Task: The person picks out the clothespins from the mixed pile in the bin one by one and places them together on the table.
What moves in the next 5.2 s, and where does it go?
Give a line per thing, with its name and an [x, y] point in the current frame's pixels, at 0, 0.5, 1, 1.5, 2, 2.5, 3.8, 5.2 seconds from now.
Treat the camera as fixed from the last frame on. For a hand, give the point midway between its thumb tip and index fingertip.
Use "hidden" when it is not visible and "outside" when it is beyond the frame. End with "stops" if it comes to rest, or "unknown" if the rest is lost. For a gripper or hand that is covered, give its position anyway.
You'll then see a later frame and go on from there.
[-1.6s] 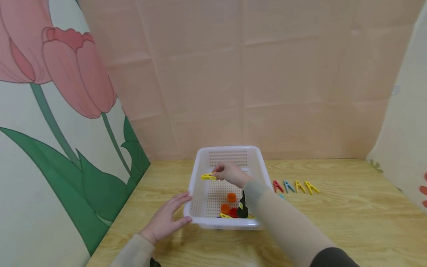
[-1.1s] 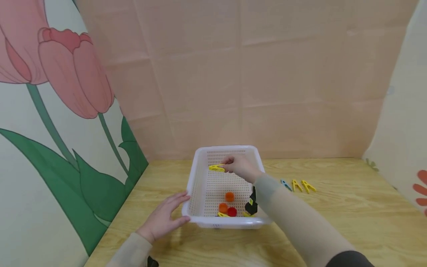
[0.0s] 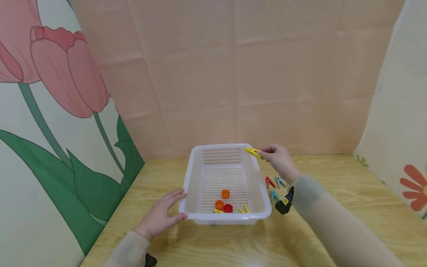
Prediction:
yellow clothespin: [253, 153] [275, 153] [290, 164] [287, 180] [285, 194] [285, 195] [285, 196] hidden
right hand: [266, 152] [288, 155] [302, 168] unknown

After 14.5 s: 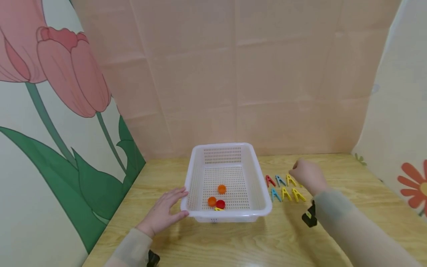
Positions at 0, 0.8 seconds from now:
right hand: [301, 173] [263, 142]

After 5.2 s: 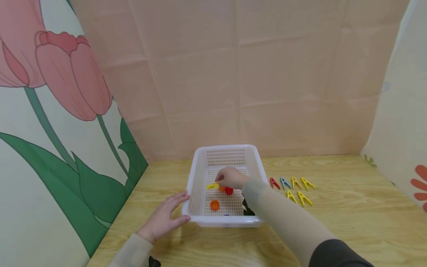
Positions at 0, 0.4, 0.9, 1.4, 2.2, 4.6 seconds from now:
yellow clothespin: [213, 186] [211, 179] [210, 170] [216, 158] [255, 153] [318, 204]
right hand: [224, 184] [222, 177] [222, 168] [228, 157] [269, 152] unknown

